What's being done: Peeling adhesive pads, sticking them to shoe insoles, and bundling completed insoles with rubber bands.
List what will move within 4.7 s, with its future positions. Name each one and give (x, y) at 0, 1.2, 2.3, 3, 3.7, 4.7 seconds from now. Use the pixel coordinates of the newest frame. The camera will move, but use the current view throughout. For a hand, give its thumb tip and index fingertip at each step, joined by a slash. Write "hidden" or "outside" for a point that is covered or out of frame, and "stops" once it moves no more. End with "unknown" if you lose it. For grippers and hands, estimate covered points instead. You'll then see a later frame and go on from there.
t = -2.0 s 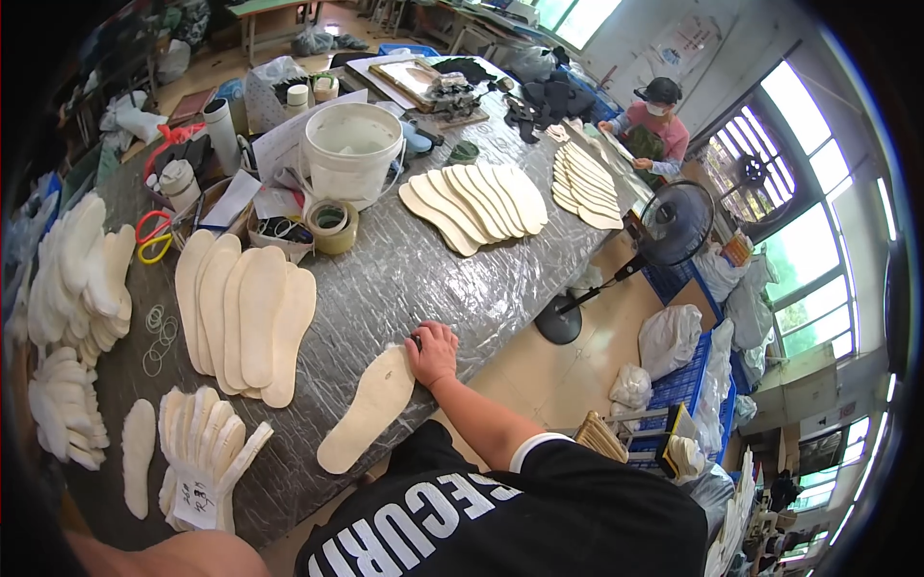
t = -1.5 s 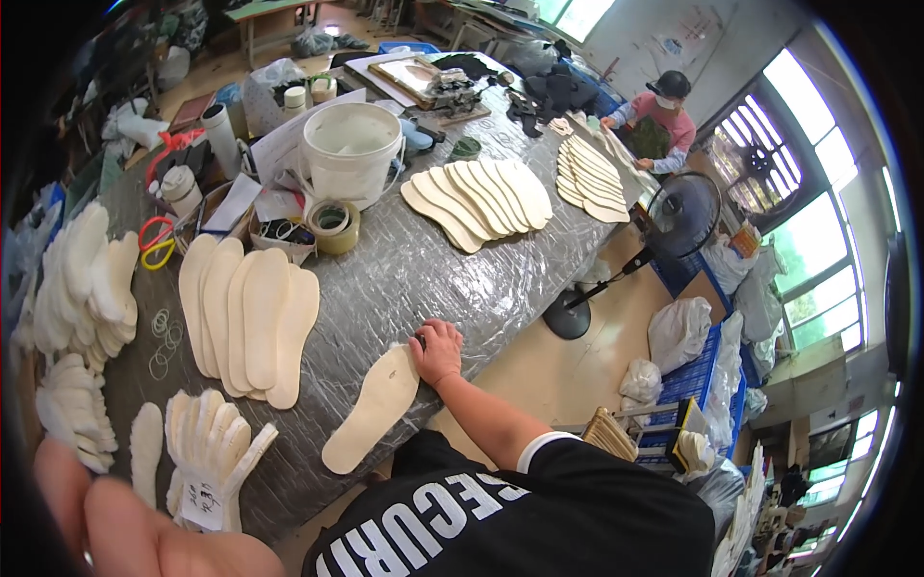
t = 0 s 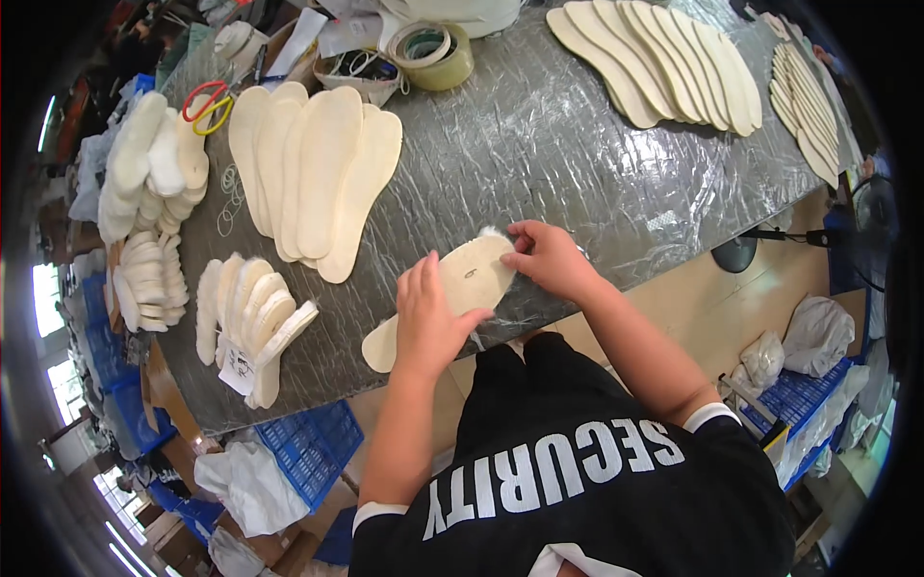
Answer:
cream insole with white fleece lining: (450, 293) (487, 298) (485, 311) (488, 316) (494, 297) (519, 299)
left hand: (473, 302)/(437, 257) (494, 280)/(490, 290) (483, 257)/(489, 276) (456, 250)/(468, 272) (461, 220)/(478, 241) (518, 285)/(519, 299)
right hand: (510, 252)/(514, 232) (503, 300)/(519, 236) (482, 305)/(492, 223) (524, 231)/(500, 214) (505, 245)/(493, 213) (532, 233)/(505, 220)

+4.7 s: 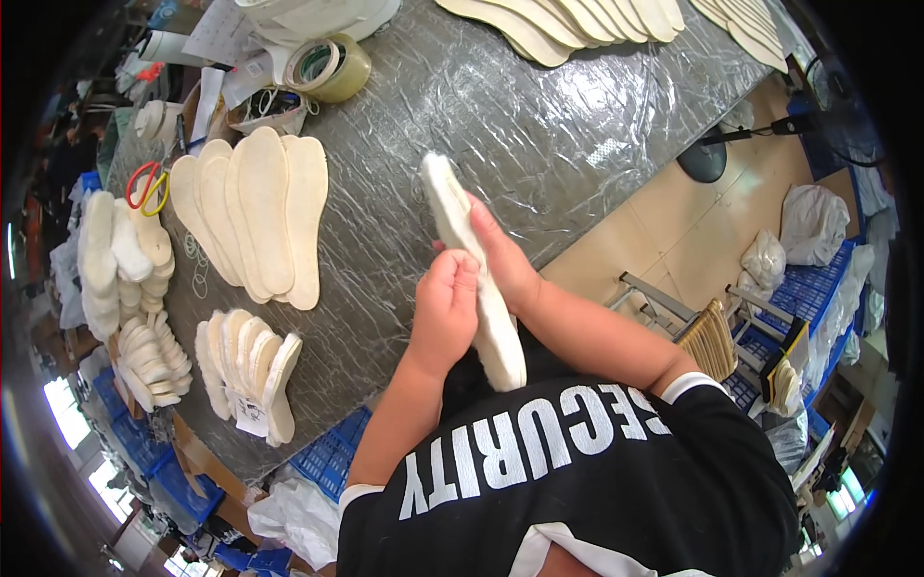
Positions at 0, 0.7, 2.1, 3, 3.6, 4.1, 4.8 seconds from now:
cream insole with white fleece lining: (481, 274) (505, 247) (512, 223) (523, 296) (537, 318) (543, 339) (539, 361)
left hand: (469, 263)/(476, 275) (510, 279)/(505, 289) (468, 252)/(471, 243) (462, 305)/(460, 295) (501, 330)/(512, 325) (507, 339)/(506, 327) (514, 364)/(511, 359)
right hand: (472, 206)/(447, 201) (504, 188)/(495, 179) (538, 182)/(520, 174) (526, 292)/(529, 285) (542, 316)/(541, 301) (559, 331)/(553, 323) (553, 361)/(546, 345)

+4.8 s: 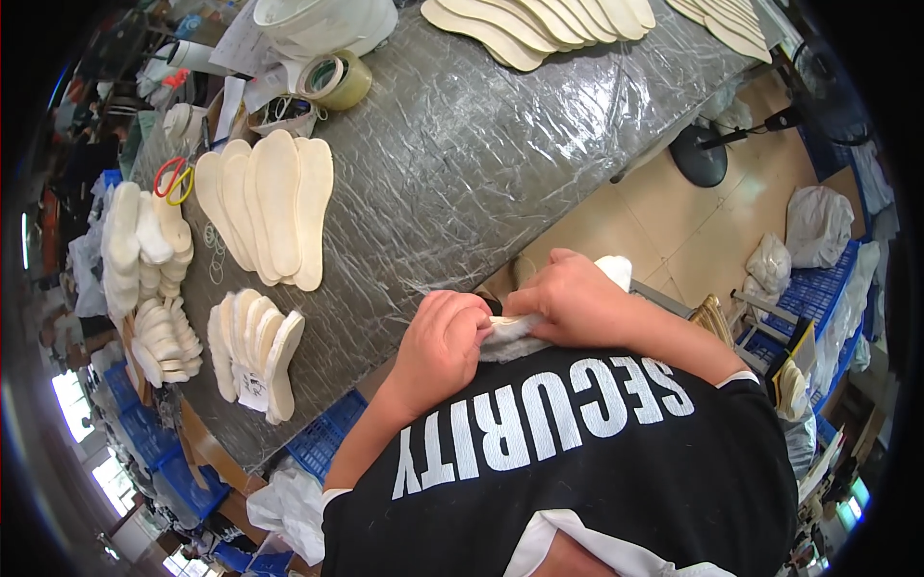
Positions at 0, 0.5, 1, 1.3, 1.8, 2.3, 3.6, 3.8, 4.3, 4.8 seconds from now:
cream insole with white fleece lining: (511, 330) (505, 334) (502, 330) (503, 331) (503, 331) (500, 339) (479, 319) (466, 302) (469, 292) (476, 288)
left hand: (486, 331)/(481, 324) (462, 334)/(451, 322) (471, 339)/(473, 329) (473, 339)/(473, 333) (459, 329)/(453, 316) (470, 344)/(465, 327) (462, 301)/(460, 292) (449, 286)/(452, 281) (449, 263)/(451, 261) (460, 253)/(459, 252)
right hand: (526, 332)/(520, 318) (518, 339)/(526, 324) (517, 335)/(531, 322) (518, 335)/(527, 321) (518, 338)/(526, 325) (516, 342)/(518, 329) (484, 298)/(493, 293) (475, 283)/(484, 278) (475, 259)/(481, 262) (483, 248)/(485, 254)

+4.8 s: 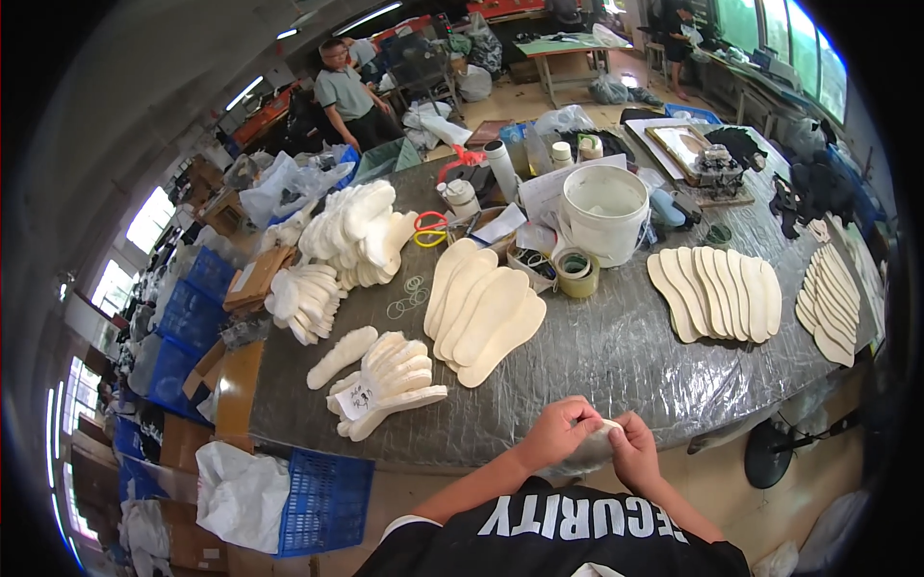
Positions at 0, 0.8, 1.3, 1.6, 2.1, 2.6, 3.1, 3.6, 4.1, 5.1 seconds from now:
cream insole with white fleece lining: (592, 449) (616, 414) (615, 418) (604, 439) (599, 440) (580, 435) (572, 407) (600, 395) stops
left hand: (599, 423)/(597, 424) (603, 433)/(591, 408) (610, 422)/(603, 407) (607, 431)/(603, 426) (605, 431)/(601, 427) (582, 415)/(579, 415) (466, 440)/(462, 427) (468, 437)/(472, 425) stops
right hand: (609, 430)/(606, 435) (656, 413)/(644, 407) (638, 421)/(631, 413) (630, 430)/(624, 424) (621, 429)/(613, 416) (614, 409)/(608, 406) (621, 395)/(627, 387) (631, 381)/(637, 364) stops

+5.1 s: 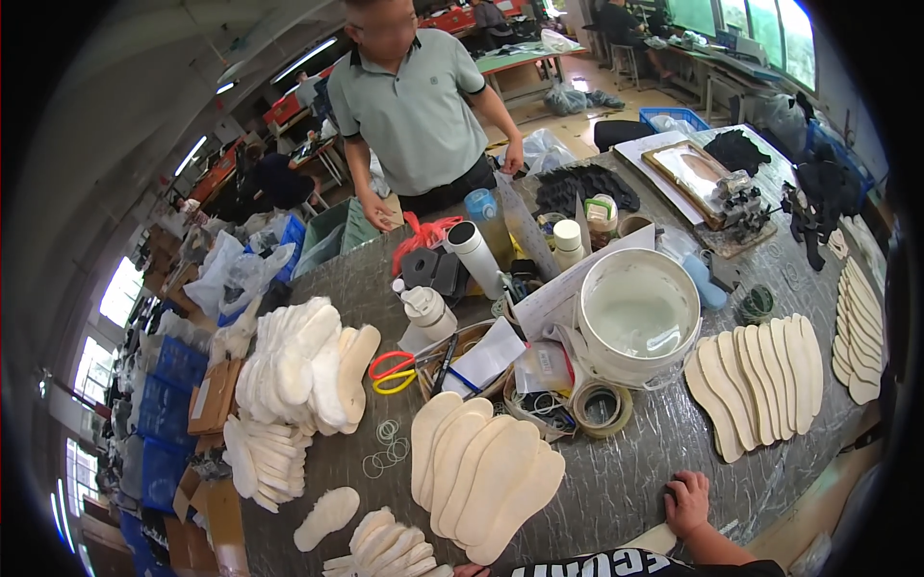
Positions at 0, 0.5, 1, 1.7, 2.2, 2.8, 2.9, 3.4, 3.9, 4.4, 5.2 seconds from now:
right hand: (667, 501)/(670, 488) (666, 499)/(670, 487) (666, 498)/(670, 486) (665, 497)/(669, 486) (665, 497)/(669, 486) (665, 498)/(668, 486) (665, 497)/(668, 486) (664, 496)/(670, 481) (663, 494)/(669, 480) (660, 484)/(666, 471) (660, 492)/(667, 477)

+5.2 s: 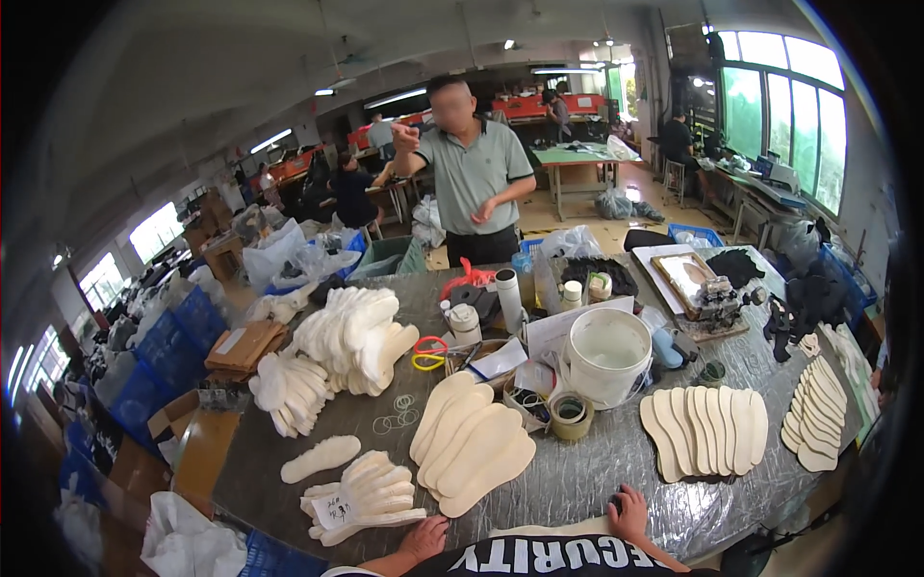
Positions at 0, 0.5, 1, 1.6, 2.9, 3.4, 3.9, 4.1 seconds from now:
right hand: (608, 510)/(615, 499) (611, 512)/(617, 503) (623, 486)/(623, 482) (513, 487)/(378, 518) (488, 519)/(364, 538) (475, 500)/(392, 489) (585, 545)/(591, 526) (550, 547)/(557, 520)

